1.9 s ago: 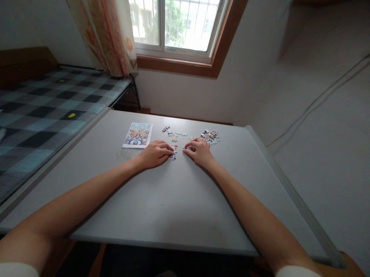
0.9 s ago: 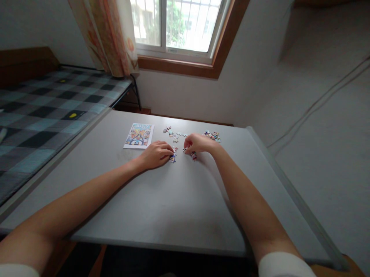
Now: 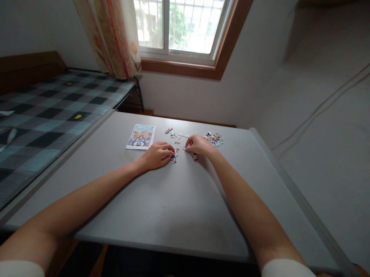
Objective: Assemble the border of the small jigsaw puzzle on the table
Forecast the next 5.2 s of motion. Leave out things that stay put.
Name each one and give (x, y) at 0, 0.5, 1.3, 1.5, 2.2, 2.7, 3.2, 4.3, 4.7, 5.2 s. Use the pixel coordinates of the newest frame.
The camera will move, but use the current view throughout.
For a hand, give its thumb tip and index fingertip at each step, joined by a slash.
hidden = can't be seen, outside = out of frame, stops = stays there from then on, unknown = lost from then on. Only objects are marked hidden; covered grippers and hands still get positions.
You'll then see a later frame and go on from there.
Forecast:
small jigsaw puzzle piece: (184, 148) (184, 147) (184, 146) (183, 145) (176, 145) stops
right hand: (186, 150)/(186, 148) (187, 150)/(186, 147) (185, 148)/(185, 145) (185, 147)/(184, 144) (179, 146)/(176, 144) (179, 146)/(176, 145) (179, 146)/(176, 145) (180, 148)/(180, 148) (183, 147)/(178, 147) (183, 145)/(178, 146)

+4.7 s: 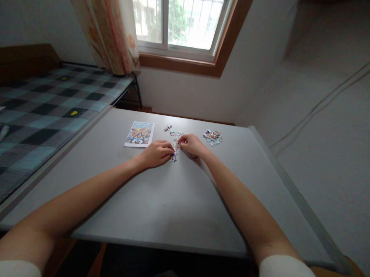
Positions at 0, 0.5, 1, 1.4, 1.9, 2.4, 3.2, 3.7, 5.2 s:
left hand: (171, 154)/(174, 156) (171, 154)/(174, 156) (171, 154)/(174, 155) (171, 153)/(175, 155) (171, 152)/(176, 152) (175, 155)/(179, 148) (175, 154)/(179, 147) (176, 156)/(179, 146) (175, 155)/(179, 143)
right hand: (182, 145)/(177, 145) (182, 143)/(178, 144) (181, 142)/(178, 143) (183, 140)/(178, 138) (183, 140)/(176, 138) (183, 140)/(176, 139) (180, 141)/(175, 143) (192, 134)/(183, 132) (192, 148)/(191, 141)

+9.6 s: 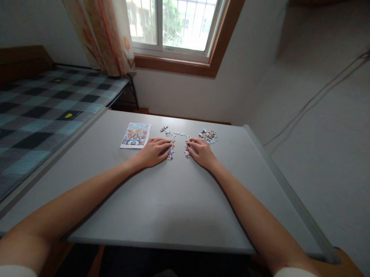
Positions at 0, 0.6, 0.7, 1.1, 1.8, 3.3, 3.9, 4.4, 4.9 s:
small jigsaw puzzle piece: (168, 134) (168, 134) (168, 134) (168, 134) (168, 134) (176, 155) stops
right hand: (188, 148)/(186, 144) (189, 147)/(186, 143) (188, 145)/(186, 141) (171, 134)/(171, 134) (169, 134)/(171, 133) (177, 155)/(174, 157) (176, 153)/(175, 155) (176, 158)/(174, 157) (176, 157)/(175, 156)

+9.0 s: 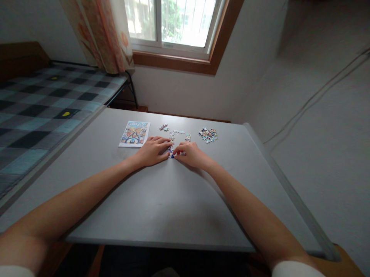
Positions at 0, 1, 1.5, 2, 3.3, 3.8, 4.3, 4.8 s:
left hand: (169, 153)/(174, 147) (169, 154)/(174, 146) (169, 154)/(174, 146) (169, 153)/(173, 146) (169, 153)/(173, 146) (168, 153)/(172, 151) (166, 157)/(174, 158) (167, 157)/(174, 158)

